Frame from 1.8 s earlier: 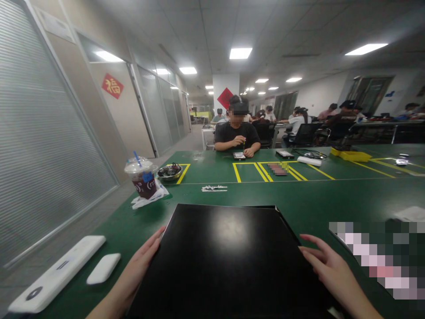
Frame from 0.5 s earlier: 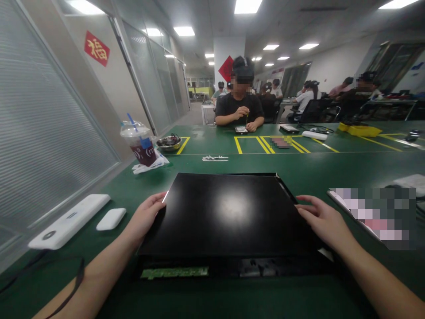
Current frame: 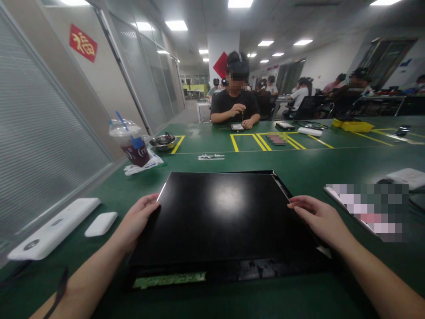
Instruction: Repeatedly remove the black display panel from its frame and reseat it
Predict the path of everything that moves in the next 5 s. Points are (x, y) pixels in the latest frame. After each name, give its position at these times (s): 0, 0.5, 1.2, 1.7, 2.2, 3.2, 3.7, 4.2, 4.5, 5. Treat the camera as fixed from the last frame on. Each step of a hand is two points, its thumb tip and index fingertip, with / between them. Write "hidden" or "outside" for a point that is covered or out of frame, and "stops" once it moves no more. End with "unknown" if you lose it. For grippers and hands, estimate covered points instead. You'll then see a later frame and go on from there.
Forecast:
left hand: (161, 205)/(162, 196) (162, 207)/(165, 194) (163, 208)/(165, 197) (165, 208)/(167, 196) (167, 207)/(165, 199) (167, 211)/(167, 206) (164, 211)/(168, 206) (165, 210)/(167, 206) (168, 213)/(167, 206) (170, 213)/(169, 202)

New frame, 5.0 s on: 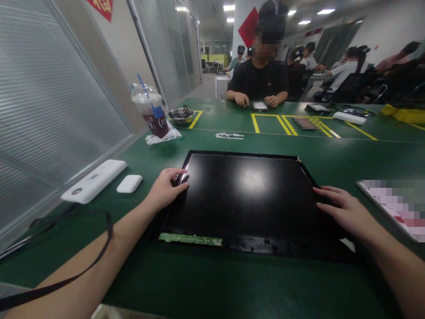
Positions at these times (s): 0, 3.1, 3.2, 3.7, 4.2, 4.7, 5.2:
left hand: (188, 184)/(186, 174) outside/(247, 288) (208, 219)/(221, 194) (178, 178)/(178, 171) (179, 180)/(181, 171) (178, 175)/(185, 165) (183, 178)/(176, 163)
right hand: (318, 200)/(312, 192) (307, 204)/(309, 190) (307, 203)/(309, 189) (315, 199)/(307, 190) stops

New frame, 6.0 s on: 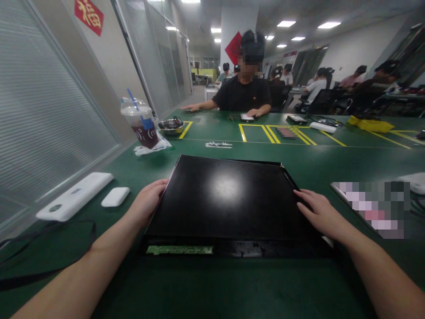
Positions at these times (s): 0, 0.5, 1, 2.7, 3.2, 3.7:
black display panel: (228, 195) (229, 195) (228, 193) (254, 189) (332, 163) (346, 176)
right hand: (298, 201)/(292, 192) (298, 201)/(292, 193) (298, 201)/(291, 192) (335, 201)/(336, 200) (362, 185)/(361, 174) (360, 193)/(369, 189)

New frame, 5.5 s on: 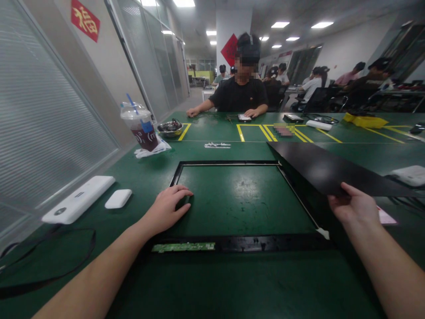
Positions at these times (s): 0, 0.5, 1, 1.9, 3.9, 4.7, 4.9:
black display panel: (329, 168) (291, 179) (246, 191) (241, 173) (238, 191) stops
left hand: (189, 204)/(193, 197) (180, 183)/(179, 174) (163, 177)/(173, 169) (167, 177)/(166, 162) (180, 190)/(175, 177) (181, 192)/(177, 181) (181, 193)/(178, 183)

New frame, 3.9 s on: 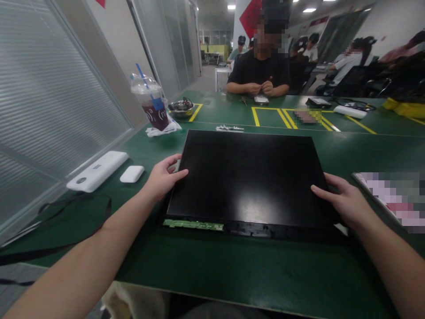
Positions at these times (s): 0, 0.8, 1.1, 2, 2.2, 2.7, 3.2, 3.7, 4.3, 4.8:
left hand: (190, 171)/(185, 157) (191, 172)/(187, 162) (191, 174)/(188, 163) (191, 174)/(189, 166) stops

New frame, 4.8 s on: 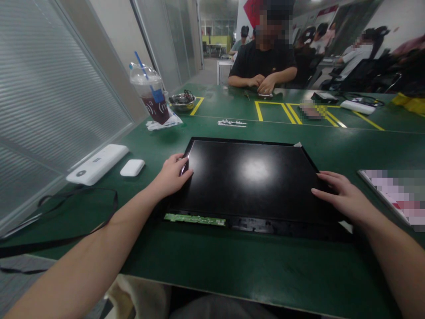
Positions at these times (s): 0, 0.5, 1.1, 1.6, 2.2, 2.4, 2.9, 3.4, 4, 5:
black display panel: (248, 179) (248, 179) (247, 178) (246, 179) (244, 179) (244, 177) (238, 177) (236, 174) (241, 175) (245, 167)
left hand: (191, 170)/(190, 163) (191, 171)/(190, 163) (192, 171)/(190, 163) (191, 171)/(190, 162) (185, 167)/(181, 161) (184, 167)/(186, 162) (180, 157)/(182, 146) (187, 164)/(179, 147) (190, 160)/(192, 156) (192, 157)/(185, 145)
right hand: (312, 188)/(314, 178) (311, 191)/(312, 178) (316, 184)/(315, 173) (314, 188)/(311, 174) (318, 185)/(314, 174) (315, 186)/(308, 180) (317, 186)/(307, 179) (318, 186)/(307, 179) (317, 186)/(306, 179) (326, 176)/(318, 171)

